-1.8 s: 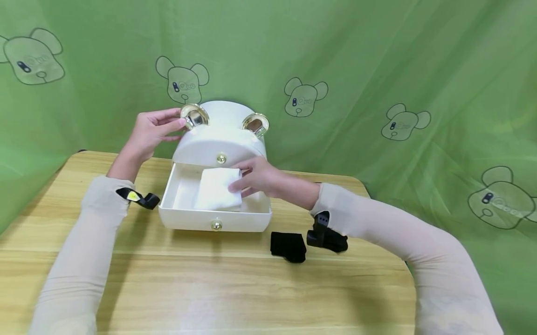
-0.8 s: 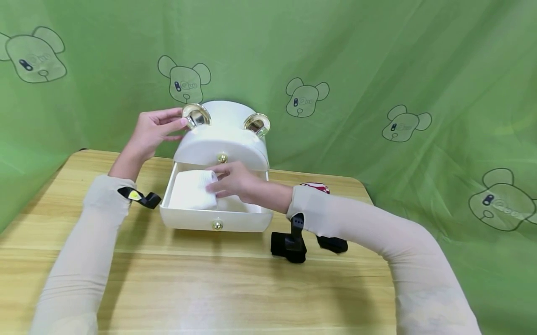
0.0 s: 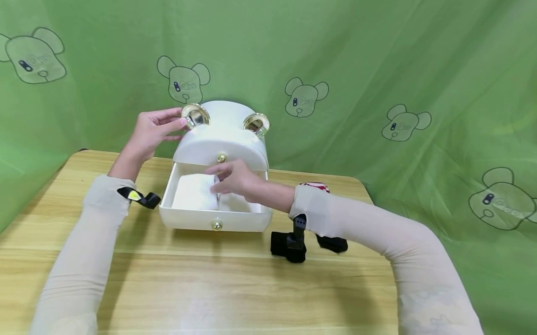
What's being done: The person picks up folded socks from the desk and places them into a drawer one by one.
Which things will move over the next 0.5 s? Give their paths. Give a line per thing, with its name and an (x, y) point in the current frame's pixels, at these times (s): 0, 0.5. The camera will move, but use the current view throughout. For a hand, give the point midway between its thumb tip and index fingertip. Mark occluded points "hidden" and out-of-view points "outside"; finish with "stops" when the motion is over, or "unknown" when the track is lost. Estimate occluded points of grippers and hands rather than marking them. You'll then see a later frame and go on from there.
right hand: (223, 182) (235, 172)

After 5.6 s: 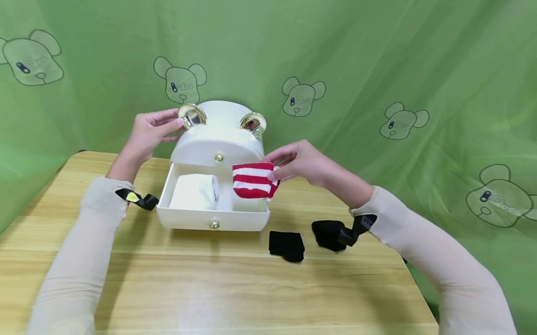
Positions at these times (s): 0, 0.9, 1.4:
red and white striped sock: (255, 181) (233, 192) (237, 194)
right hand: (279, 170) (257, 184) (260, 185)

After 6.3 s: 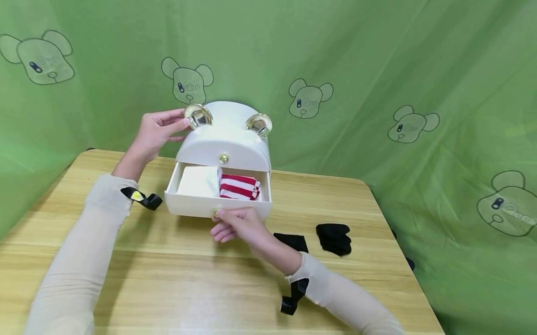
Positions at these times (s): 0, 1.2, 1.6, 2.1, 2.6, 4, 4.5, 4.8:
white rectangular drawer with gold knob: (219, 191) (221, 182) (222, 179) stops
right hand: (227, 216) (231, 192) (232, 185) (232, 185) (240, 197) (234, 199) stops

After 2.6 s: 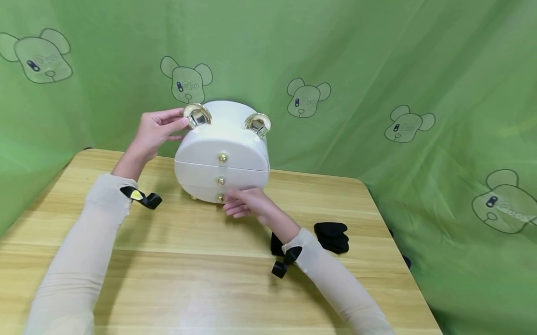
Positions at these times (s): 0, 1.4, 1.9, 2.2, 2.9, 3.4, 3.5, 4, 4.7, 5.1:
right hand: (239, 196) (233, 198) (231, 197) (231, 197) (231, 198) (234, 196) (234, 196) (234, 199) (233, 210) (232, 223)

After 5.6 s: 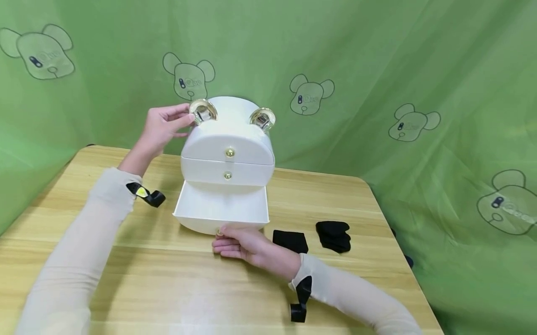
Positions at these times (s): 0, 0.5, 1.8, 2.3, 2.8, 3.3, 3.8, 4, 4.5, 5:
folded black sock: (291, 242) (291, 242) (291, 242) (291, 242) (292, 246) (293, 248) (301, 219) (295, 204) (259, 197) (234, 214)
right hand: (232, 232) (232, 241) (295, 212) (299, 233) (300, 240) (302, 241) (308, 214) (302, 199) (270, 192) (249, 208)

